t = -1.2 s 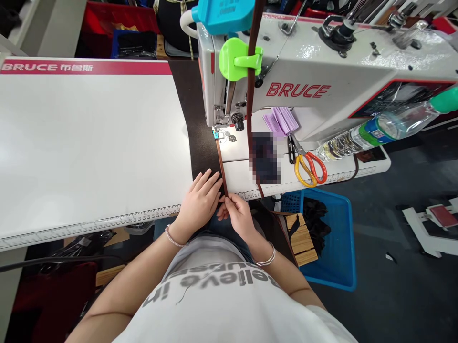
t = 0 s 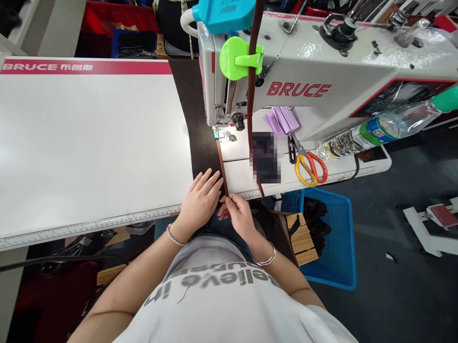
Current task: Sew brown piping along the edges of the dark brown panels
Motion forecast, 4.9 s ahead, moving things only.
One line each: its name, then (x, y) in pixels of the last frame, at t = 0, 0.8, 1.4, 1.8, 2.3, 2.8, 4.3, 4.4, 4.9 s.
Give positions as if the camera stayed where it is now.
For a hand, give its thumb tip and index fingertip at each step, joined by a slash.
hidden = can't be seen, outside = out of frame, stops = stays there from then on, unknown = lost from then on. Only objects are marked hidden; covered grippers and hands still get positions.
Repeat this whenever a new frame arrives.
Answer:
dark brown fabric panel: (203, 148) (204, 148) (203, 146) (203, 145) (202, 140) (201, 134) (196, 115) stops
brown piping strip: (225, 189) (226, 188) (226, 188) (225, 189) (225, 189) (226, 189) (225, 193) (224, 192) (221, 163)
left hand: (219, 193)/(224, 180) (220, 195)/(225, 182) (219, 195)/(224, 182) (219, 195)/(224, 181) (218, 194)/(222, 179) (217, 191)/(222, 177) (213, 171)/(217, 158) stops
right hand: (225, 196)/(221, 204) (225, 196)/(221, 204) (225, 196)/(221, 204) (225, 197)/(221, 204) (225, 197)/(221, 204) (226, 197)/(220, 204) (222, 205)/(226, 215) (224, 204)/(229, 208) (218, 187)/(216, 174)

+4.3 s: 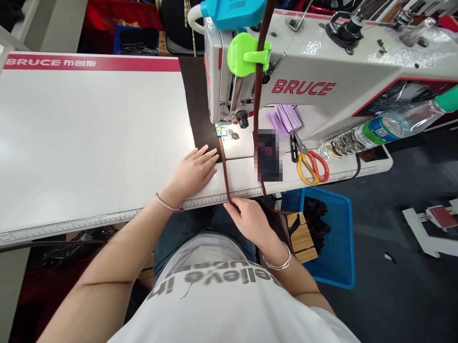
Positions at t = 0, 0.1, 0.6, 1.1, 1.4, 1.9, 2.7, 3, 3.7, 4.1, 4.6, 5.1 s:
dark brown fabric panel: (200, 112) (199, 112) (199, 111) (199, 110) (199, 107) (200, 100) (199, 100) (198, 100) (198, 98) (198, 96) stops
brown piping strip: (228, 191) (227, 189) (223, 160) (224, 159) (223, 159) (223, 159) (222, 149) stops
left hand: (216, 168)/(219, 156) (216, 168)/(219, 156) (216, 167)/(221, 156) (216, 166)/(220, 155) (215, 163)/(219, 153) (216, 157)/(218, 147) (216, 156)/(219, 147) (215, 154)/(220, 147) (216, 151)/(219, 149) (214, 151)/(219, 146) (213, 148)/(219, 142) (212, 144)/(216, 141)
right hand: (224, 202)/(228, 212) (226, 201)/(231, 205) (220, 184)/(218, 172) (221, 184)/(219, 171) (220, 183)/(219, 172) (221, 184)/(219, 171) (216, 167)/(215, 156) stops

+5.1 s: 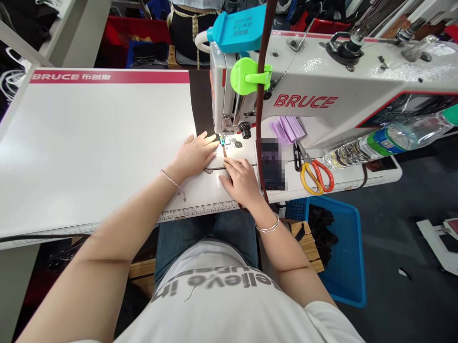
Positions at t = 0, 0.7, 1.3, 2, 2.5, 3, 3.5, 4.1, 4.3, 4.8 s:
dark brown fabric panel: (203, 105) (202, 104) (203, 106) (193, 114) (190, 149) (191, 156) (193, 154) (191, 154) stops
brown piping strip: (225, 154) (224, 154) (225, 156) (219, 190) (212, 192) (212, 212) (215, 213) (212, 223) (210, 223) (211, 229)
scissors with red and yellow handles: (312, 169) (312, 169) (312, 169) (312, 169) (312, 169) (312, 169) (312, 169) (311, 171) (321, 183) (314, 235)
left hand: (215, 153)/(220, 149) (216, 152)/(219, 149) (212, 150)/(219, 147) (192, 156)/(199, 153) (197, 215)/(204, 212) (212, 244)/(218, 228) (212, 235)/(218, 212) (218, 238)/(220, 217) (216, 239)/(218, 217) (219, 243)/(220, 216)
right hand: (220, 175)/(219, 162) (220, 175)/(220, 163) (220, 176)/(218, 166) (225, 175)/(222, 169) (211, 203)/(209, 188) (206, 224)/(211, 221) (213, 228)/(214, 230) (316, 189)/(318, 178) (328, 201)/(326, 193) (302, 239)/(298, 227)

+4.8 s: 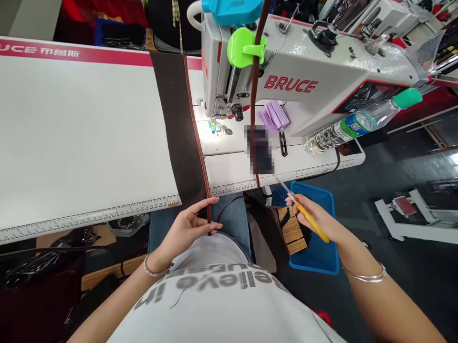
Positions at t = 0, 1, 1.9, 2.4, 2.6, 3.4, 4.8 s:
brown piping strip: (209, 208) (207, 212) (207, 211) (211, 211) (253, 146) stops
scissors with red and yellow handles: (301, 208) (249, 213) (250, 211) (252, 213) (267, 209) (296, 157) (299, 156)
right hand: (291, 212)/(287, 204) (251, 230)/(260, 213) (251, 227)/(264, 212) (250, 228)/(266, 214) (268, 225)/(277, 215) (297, 160)/(301, 161) (209, 185)/(215, 192)

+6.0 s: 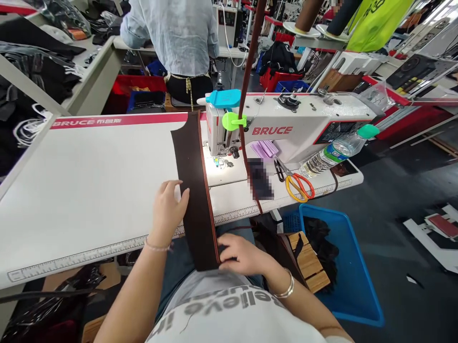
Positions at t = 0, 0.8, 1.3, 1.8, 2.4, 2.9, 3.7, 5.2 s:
dark brown fabric panel: (195, 195) (191, 190) (190, 200) (199, 206) (197, 196) (194, 195) (195, 196) (193, 212)
left hand: (188, 188)/(185, 182) (178, 245)/(178, 248) (181, 297)/(186, 299) (195, 226)/(205, 219) (190, 224)/(201, 222) stops
right hand: (217, 270)/(224, 271) (234, 225)/(231, 218) (201, 213)/(208, 194) (218, 287)/(202, 254) (246, 174)/(262, 170) (246, 175)/(262, 168) (262, 205)/(263, 202) (211, 203)/(210, 182)

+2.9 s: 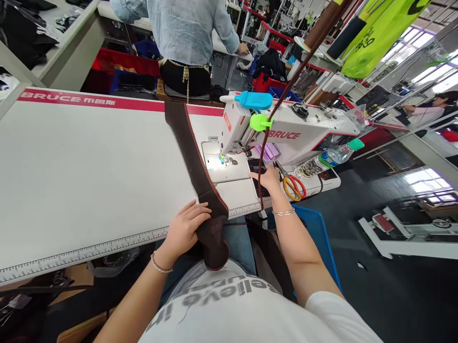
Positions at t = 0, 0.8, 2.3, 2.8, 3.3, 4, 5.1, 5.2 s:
dark brown fabric panel: (204, 191) (205, 191) (232, 205) (198, 189) (208, 185) (207, 188) (195, 191) (195, 194)
right hand: (250, 173)/(264, 168) (271, 201)/(269, 199) (250, 198)/(243, 178) (217, 170)/(219, 157) (217, 168)/(219, 157) (212, 219)/(214, 210) (213, 219)/(206, 213) (211, 219)/(206, 210)

